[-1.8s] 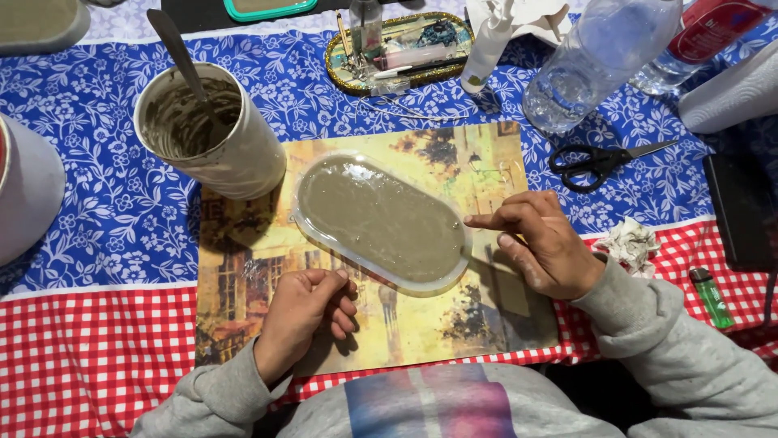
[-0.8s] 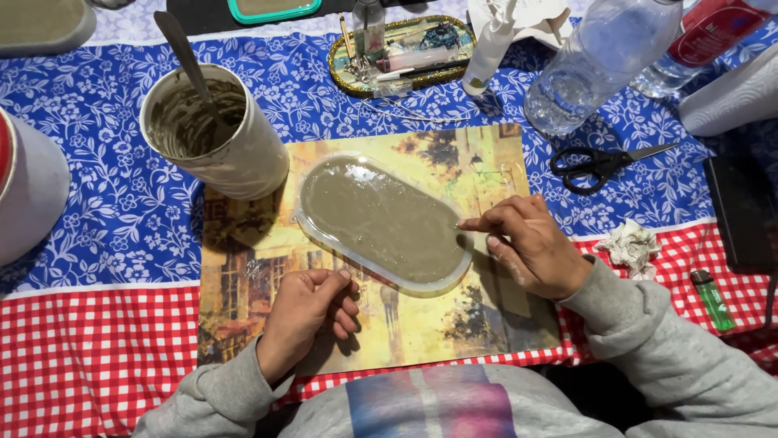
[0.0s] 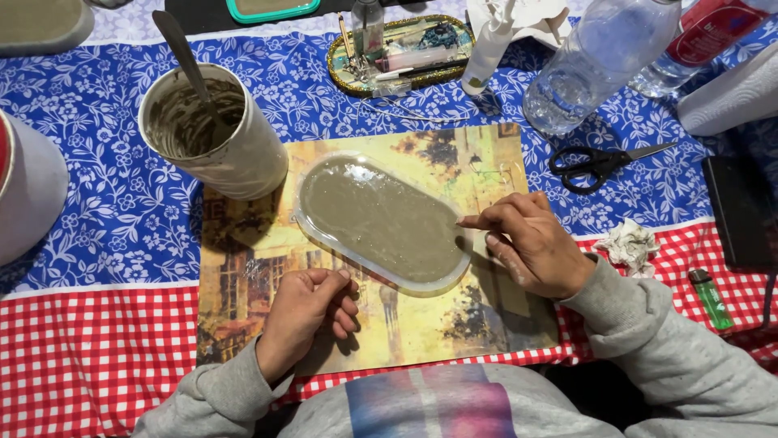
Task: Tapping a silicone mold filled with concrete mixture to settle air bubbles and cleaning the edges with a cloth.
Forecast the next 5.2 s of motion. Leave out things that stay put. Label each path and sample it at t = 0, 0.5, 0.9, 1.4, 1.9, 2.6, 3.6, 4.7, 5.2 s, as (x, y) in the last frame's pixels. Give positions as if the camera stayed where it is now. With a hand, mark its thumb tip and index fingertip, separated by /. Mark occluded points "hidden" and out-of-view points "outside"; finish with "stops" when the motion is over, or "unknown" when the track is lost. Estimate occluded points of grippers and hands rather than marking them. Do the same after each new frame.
crumpled stained paper towel: (630, 247) (630, 247) (630, 247) (630, 247) (630, 247) (630, 247) (755, 248) (439, 340) (411, 343)
left hand: (343, 272)/(353, 292) (344, 272)/(354, 292) (345, 272)/(354, 291) (345, 272)/(353, 292) (345, 272)/(354, 292) (344, 273)/(355, 293) (347, 274)/(356, 295) (431, 365)/(433, 313) (398, 353)/(401, 340)
right hand: (491, 242)/(477, 219) (488, 242)/(467, 221) (483, 245)/(462, 222) (484, 246)/(462, 222) (485, 248)/(470, 229) (544, 258)/(544, 233) (751, 248)/(745, 249) (452, 352)/(442, 345) (405, 387)/(416, 359)

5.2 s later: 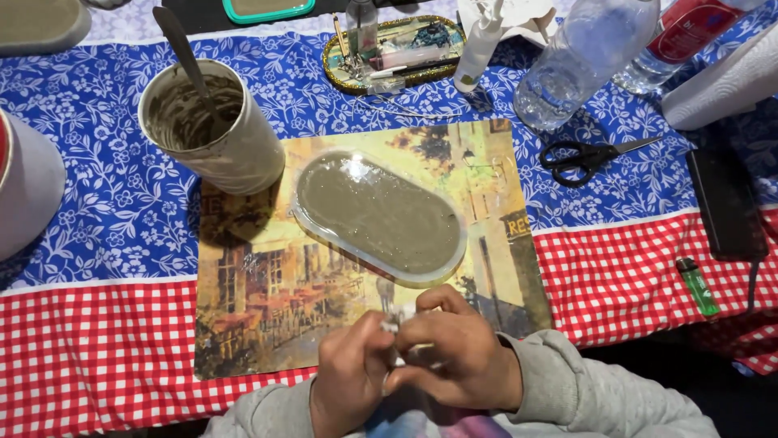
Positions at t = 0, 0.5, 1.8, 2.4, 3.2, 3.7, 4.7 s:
crumpled stained paper towel: (402, 328) (458, 301) (579, 172) stops
left hand: (390, 339)/(394, 329) (402, 338)/(414, 332) (345, 251)/(352, 263) (344, 252)/(352, 265) (344, 254)/(352, 266) (345, 254)/(354, 266) (305, 230)/(310, 237)
right hand: (397, 373)/(408, 345) (474, 301)/(461, 277) (442, 191)/(443, 196) (446, 189)/(448, 192) (445, 185)/(448, 191) (446, 187)/(448, 191) (402, 173)/(402, 171)

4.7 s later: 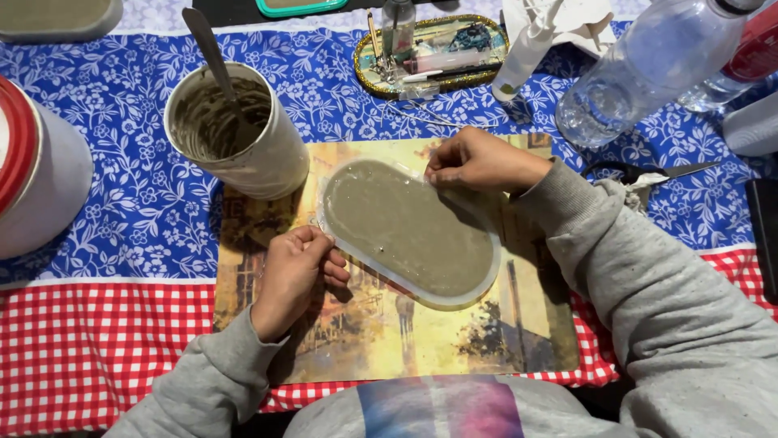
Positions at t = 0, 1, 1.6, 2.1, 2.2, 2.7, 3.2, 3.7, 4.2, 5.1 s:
left hand: (327, 237)/(332, 245) (326, 236)/(332, 246) (320, 239)/(333, 252) (323, 242)/(335, 256) (332, 250)/(344, 265) (345, 253)/(352, 264) (343, 254)/(349, 265) (321, 232)/(333, 250) stops
right hand: (431, 184)/(431, 181) (433, 182)/(429, 181) (411, 268)/(383, 258) (439, 212)/(408, 197) (443, 187)/(422, 166) (432, 183)/(427, 162) (435, 183)/(433, 167) (410, 257)/(380, 250) (445, 254)/(397, 241) (519, 252)/(481, 232)

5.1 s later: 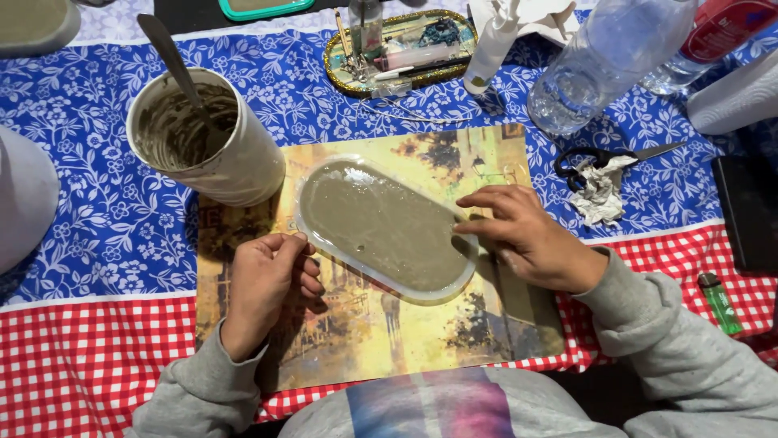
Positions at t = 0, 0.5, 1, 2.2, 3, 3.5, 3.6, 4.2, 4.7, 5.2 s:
oval silicone mold filled with concrete: (387, 229) (389, 230) (395, 228) (408, 231) (408, 233) stops
left hand: (300, 233)/(310, 250) (286, 195)/(295, 205) (299, 196)/(306, 210) (312, 220)/(316, 225) (306, 227)/(312, 231) (306, 233)/(312, 235) (304, 234)/(310, 236) (307, 239)/(313, 244) (314, 260)/(316, 240) (317, 262)/(316, 241)
right hand: (498, 243)/(459, 225) (485, 251)/(483, 216) (488, 243)/(490, 213) (505, 215)/(500, 190) (511, 211)/(510, 183) (507, 213)/(510, 185) (508, 213)/(512, 186) (508, 215)/(511, 188) (514, 245)/(511, 212) (506, 245)/(509, 211)

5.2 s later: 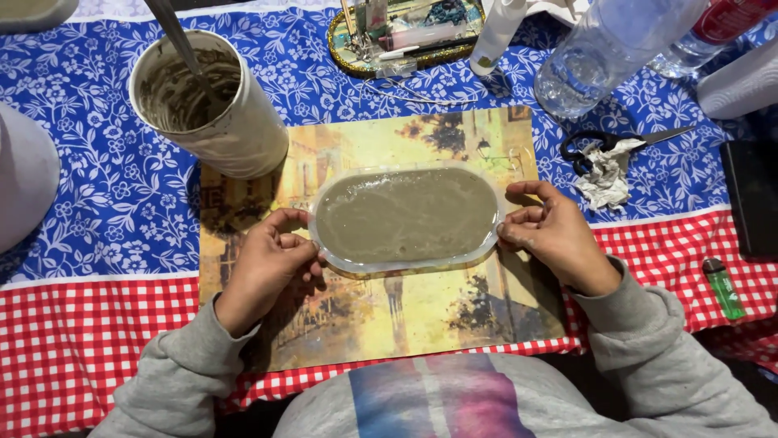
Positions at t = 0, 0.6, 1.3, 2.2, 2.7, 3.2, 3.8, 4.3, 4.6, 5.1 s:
left hand: (315, 242)/(314, 222) (313, 250)/(311, 225) (307, 244)/(300, 242) (294, 236)/(290, 237) stops
right hand: (505, 227)/(508, 194) (507, 232)/(514, 198) (519, 213)/(515, 190) (492, 221)/(473, 187) (496, 215)/(479, 181) (497, 209)/(480, 178) (505, 208)/(486, 180) (461, 275)/(436, 238) (444, 288)/(415, 249) (437, 289)/(409, 252)

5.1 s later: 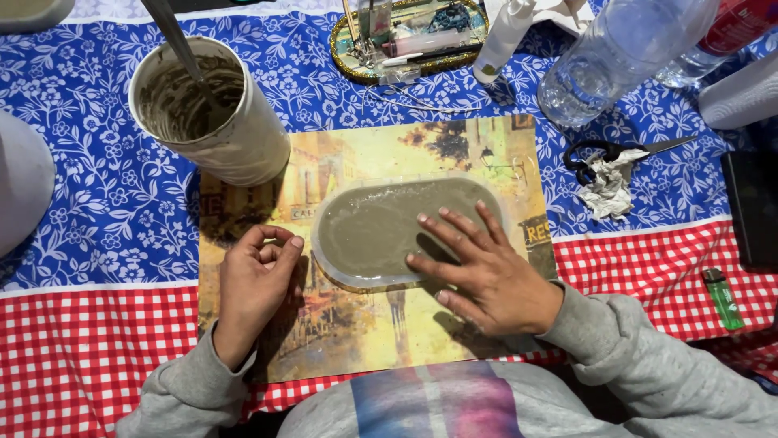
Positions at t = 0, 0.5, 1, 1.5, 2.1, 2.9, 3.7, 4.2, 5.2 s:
right hand: (441, 296)/(412, 258) (464, 299)/(435, 261) (446, 298)/(416, 261) (465, 288)/(440, 249) (390, 263)/(360, 221) (365, 248)/(326, 207) (364, 251)/(328, 211) (365, 259)/(329, 220) (369, 255)/(337, 211)

